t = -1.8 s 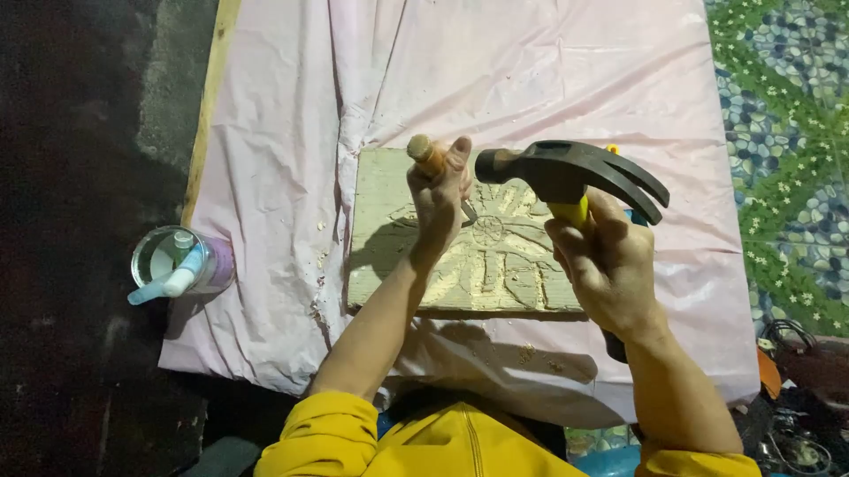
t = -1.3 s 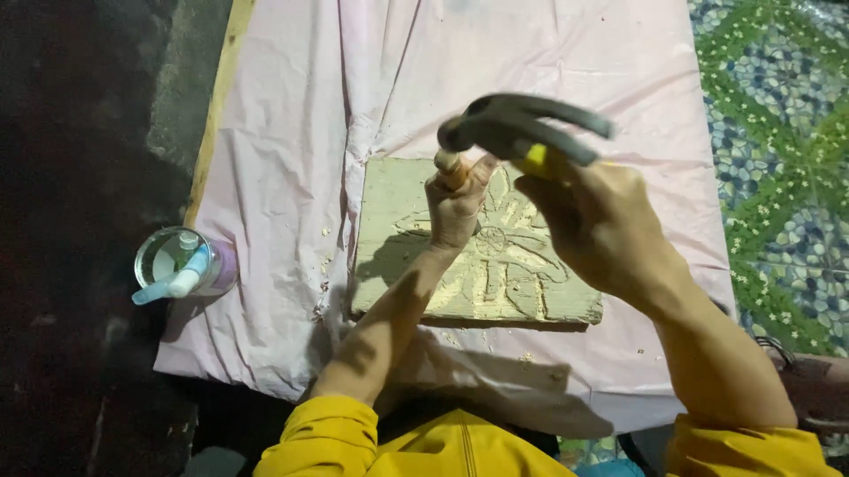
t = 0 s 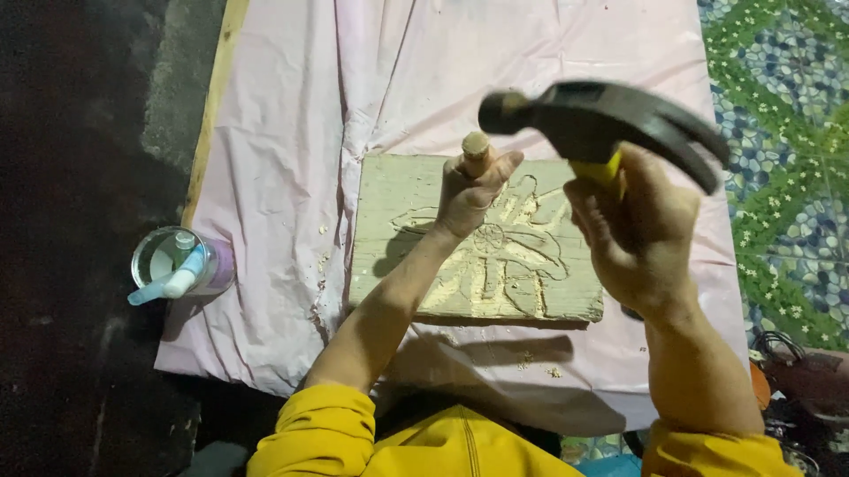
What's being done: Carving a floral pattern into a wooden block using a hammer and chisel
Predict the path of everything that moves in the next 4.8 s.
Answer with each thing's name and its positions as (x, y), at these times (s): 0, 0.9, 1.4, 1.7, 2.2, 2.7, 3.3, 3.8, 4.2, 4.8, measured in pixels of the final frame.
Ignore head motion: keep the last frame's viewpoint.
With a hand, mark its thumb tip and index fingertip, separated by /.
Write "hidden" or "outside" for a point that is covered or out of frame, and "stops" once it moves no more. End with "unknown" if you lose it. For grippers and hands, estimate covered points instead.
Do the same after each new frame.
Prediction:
claw hammer with yellow and black handle: (602, 179) (614, 200) (615, 207) (626, 189) (638, 178) (627, 195) (608, 158) (643, 195) (641, 192) (634, 191)
wooden-handled chisel: (478, 170) (464, 158) (485, 158) (494, 159) (480, 152) (495, 159) (503, 163) stops
left hand: (517, 160)/(497, 187) (498, 149)/(491, 157) (518, 149)/(505, 163) (532, 149)/(516, 162) (515, 143)/(504, 164) (526, 151)/(497, 173) (542, 152)/(528, 173) stops
right hand: (577, 186)/(587, 162) (597, 197)/(597, 199) (598, 203)/(596, 185) (609, 185)/(604, 166) (621, 171)/(619, 170) (608, 190)/(607, 186) (587, 166)/(594, 133) (623, 192)/(623, 183) (622, 192)/(622, 181) (612, 186)/(617, 183)

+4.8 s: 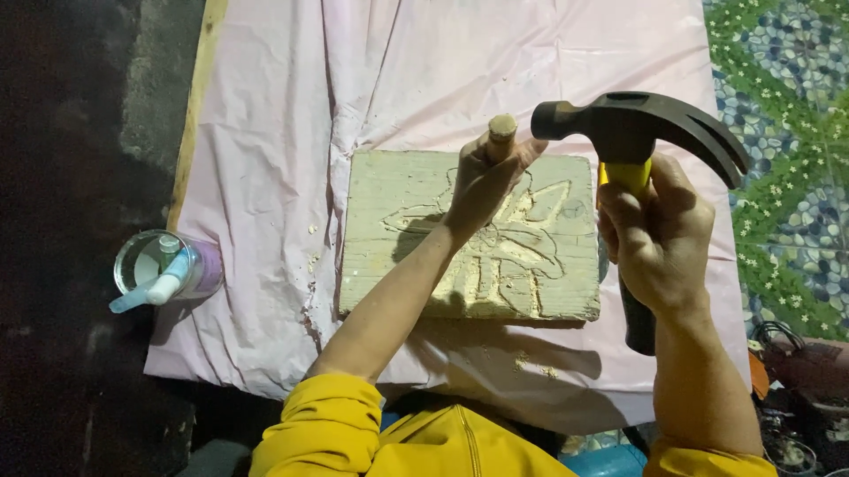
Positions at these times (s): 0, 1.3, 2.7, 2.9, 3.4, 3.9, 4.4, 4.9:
claw hammer with yellow and black handle: (630, 191) (636, 196) (671, 197) (666, 197) (663, 197) (651, 179) (680, 197) (673, 202)
wooden-handled chisel: (497, 156) (505, 156) (516, 157) (523, 160) (525, 161) (538, 173) (516, 158) (517, 161)
left hand: (539, 150)/(517, 169) (542, 156)/(532, 172) (563, 159)/(548, 171) (569, 168)/(546, 184) (574, 167)/(542, 183) (583, 186)/(554, 194) (563, 163)/(535, 176) (564, 170)/(532, 181)
right hand: (608, 186)/(613, 182) (616, 191)/(615, 171) (649, 191)/(649, 181) (647, 195)/(645, 178) (642, 193)/(640, 181) (628, 182)/(636, 160) (658, 197)/(666, 193) (652, 198)/(657, 198)

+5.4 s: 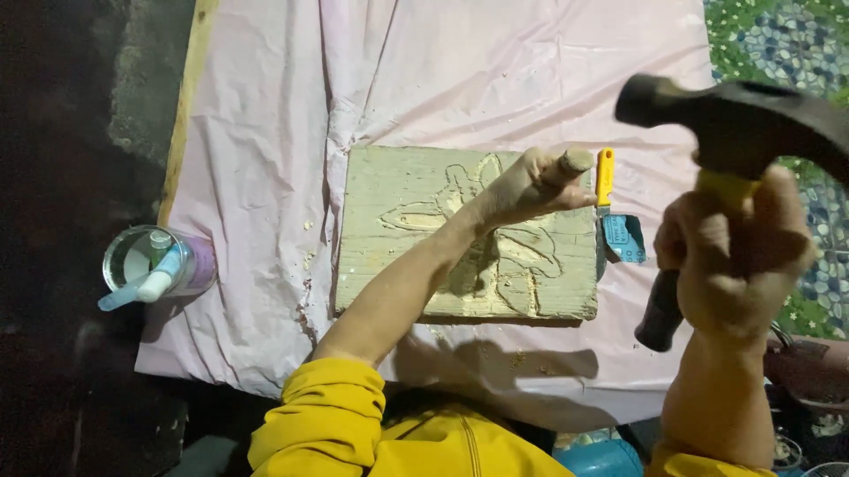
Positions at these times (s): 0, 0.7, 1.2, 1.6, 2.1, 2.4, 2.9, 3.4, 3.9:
claw hammer with yellow and black handle: (723, 196) (707, 200) (689, 227) (685, 226) (675, 205) (710, 233) (691, 250) (689, 247) (730, 228)
wooden-handled chisel: (547, 183) (536, 170) (523, 161) (534, 170) (549, 177) (513, 148) (530, 176) (538, 188) (544, 184)
left hand: (587, 201)/(582, 208) (579, 184)/(555, 195) (571, 171)/(536, 182) (576, 187)/(558, 193) (591, 194)/(582, 200) (554, 151)/(538, 155) (575, 188)/(541, 196) (577, 197)/(551, 202) (583, 203)/(580, 208)
right hand: (697, 194)/(697, 178) (686, 206)/(681, 196) (671, 224)/(673, 208) (665, 224)/(667, 215) (656, 207)/(648, 198) (693, 228)/(691, 213) (673, 252)/(673, 241) (672, 254)/(669, 236) (704, 222)/(713, 220)

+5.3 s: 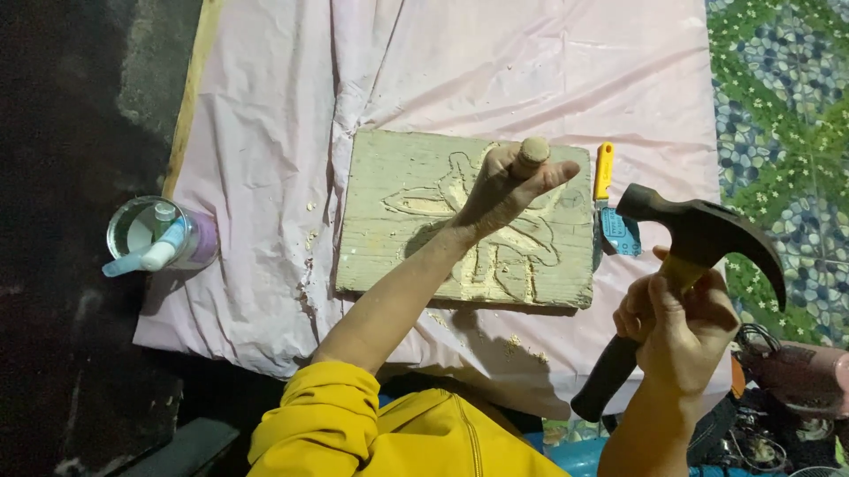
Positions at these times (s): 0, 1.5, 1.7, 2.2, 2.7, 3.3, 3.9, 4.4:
claw hammer with yellow and black handle: (677, 276) (697, 253) (687, 257) (694, 248) (703, 220) (607, 207) (600, 216) (600, 217)
wooden-handled chisel: (517, 174) (518, 175) (515, 176) (524, 189) (505, 171) (467, 212) (464, 217) (461, 218)
left hand: (570, 175)/(519, 188) (567, 176)/(534, 201) (566, 175)/(516, 195) (572, 197)/(547, 214) (557, 183)/(536, 183) (497, 231)/(494, 213) (499, 225)/(488, 210) (488, 229)/(489, 215)
right hand: (659, 275)/(657, 258) (680, 247)/(680, 244) (669, 254)/(672, 232) (672, 254)/(674, 249) (682, 214)/(687, 196) (566, 163)/(581, 152) (560, 178)/(566, 161) (560, 178)/(566, 163)

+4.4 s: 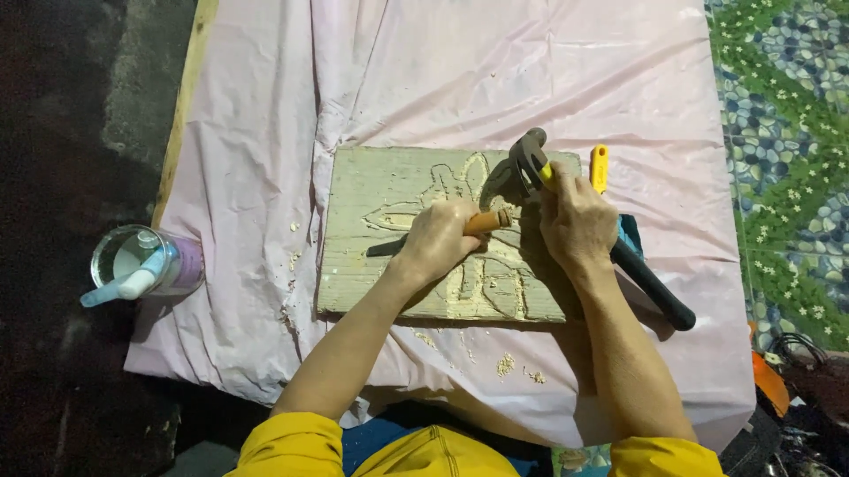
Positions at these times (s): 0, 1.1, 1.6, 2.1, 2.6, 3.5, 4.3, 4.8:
claw hammer with yellow and black handle: (592, 225) (591, 225) (590, 225) (590, 226) (587, 226) (642, 143) (622, 136) (622, 136)
wooden-handled chisel: (446, 233) (434, 219) (448, 236) (312, 199) (408, 204) (373, 203) stops
thin blade tool with yellow plastic handle: (598, 183) (598, 183) (598, 183) (598, 183) (598, 183) (598, 183) (595, 207) (495, 196)
left hand: (475, 243)/(475, 229) (477, 237)/(480, 220) (470, 247)/(472, 228) (338, 187)/(328, 174) (447, 193)/(439, 192) (414, 187)/(404, 176) (414, 175)/(413, 158) (454, 232)/(455, 220)
right hand: (546, 187)/(551, 170) (545, 187)/(552, 170) (543, 189)/(552, 170) (542, 187)/(551, 171) (548, 186)/(552, 169) (600, 112)/(617, 95) (633, 168)/(639, 174) (581, 204)/(581, 183)

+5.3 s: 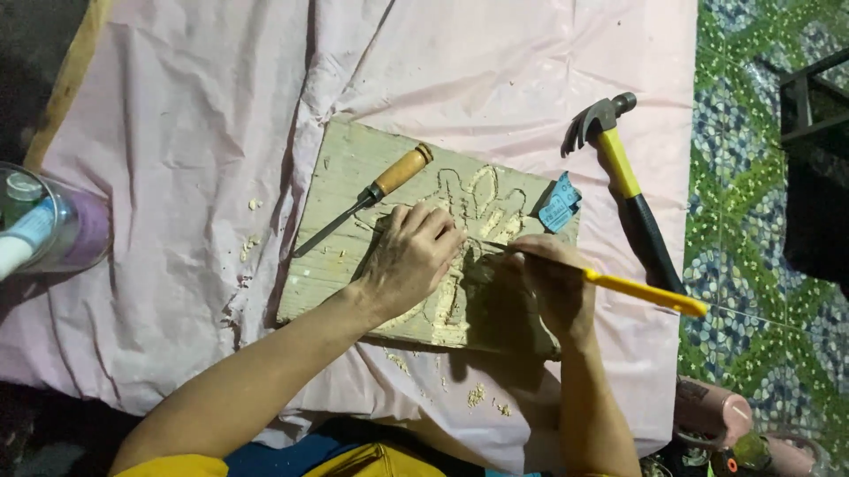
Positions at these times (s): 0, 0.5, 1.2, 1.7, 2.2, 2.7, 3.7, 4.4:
thin blade tool with yellow plastic handle: (588, 276) (560, 284) (555, 308) (557, 299) (554, 298) (570, 283) (554, 297) (543, 292)
left hand: (450, 253)/(451, 241) (452, 251)/(451, 242) (452, 252)/(450, 242) (449, 251)/(449, 244) (447, 249)/(450, 242) (445, 249)/(447, 244) (440, 233)/(453, 229) (444, 234)/(449, 229)
right hand: (518, 259)/(509, 251) (499, 261)/(495, 259) (498, 278)/(493, 282) (494, 270)/(492, 267) (490, 271)/(484, 269) (496, 275)/(488, 273) (489, 268)/(477, 264) (481, 263)/(476, 260)

